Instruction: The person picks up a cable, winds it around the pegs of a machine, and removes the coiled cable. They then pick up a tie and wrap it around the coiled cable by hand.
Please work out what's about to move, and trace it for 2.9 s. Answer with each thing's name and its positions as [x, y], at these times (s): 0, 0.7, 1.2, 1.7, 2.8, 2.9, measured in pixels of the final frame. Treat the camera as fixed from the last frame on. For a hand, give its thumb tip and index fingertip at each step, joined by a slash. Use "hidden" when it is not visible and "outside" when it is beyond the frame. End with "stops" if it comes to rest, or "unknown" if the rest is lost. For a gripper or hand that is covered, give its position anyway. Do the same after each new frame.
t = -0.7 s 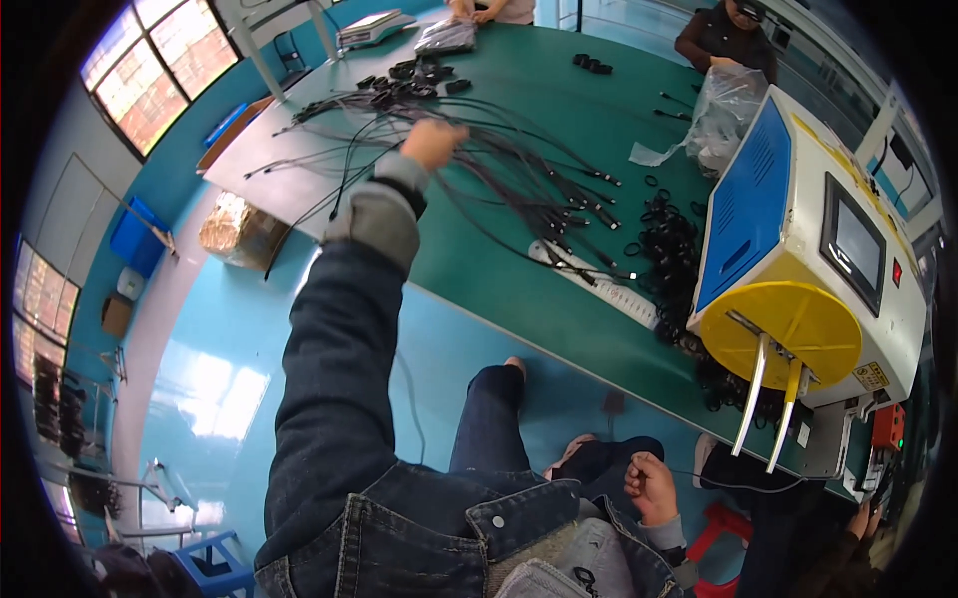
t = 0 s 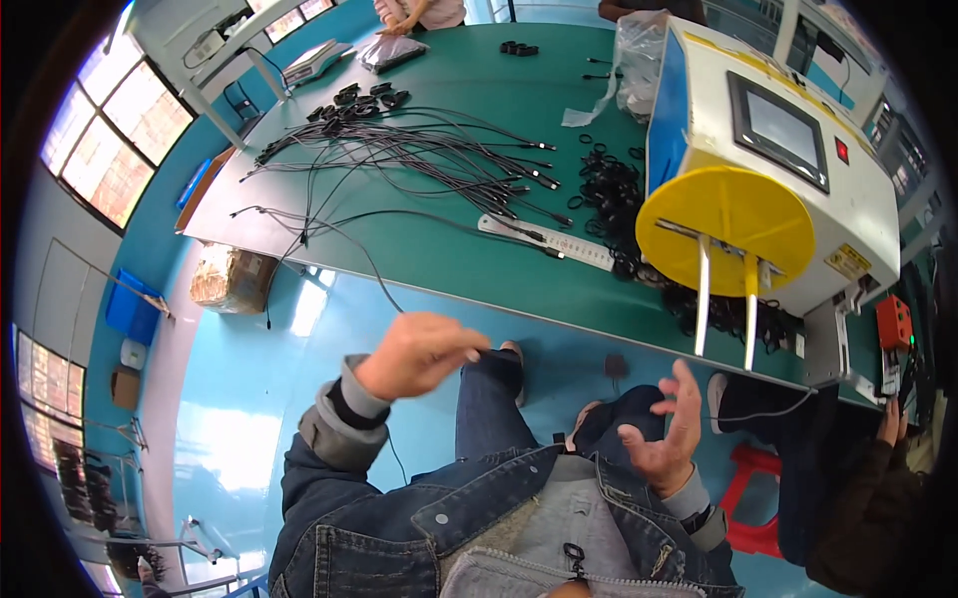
black cable: [383, 287] [724, 275] [747, 246] [743, 231] [784, 256] [787, 259]
left hand: [468, 338]/[474, 333] [711, 281]/[715, 271] [737, 249]/[742, 239] [714, 237]/[722, 221] [766, 307]/[786, 277] [768, 309]/[788, 281]
right hand: [649, 397]/[661, 374] [782, 317]/[795, 305] [779, 286]/[787, 281] [748, 382]/[748, 378] [762, 344]/[763, 338] [765, 340]/[767, 334]

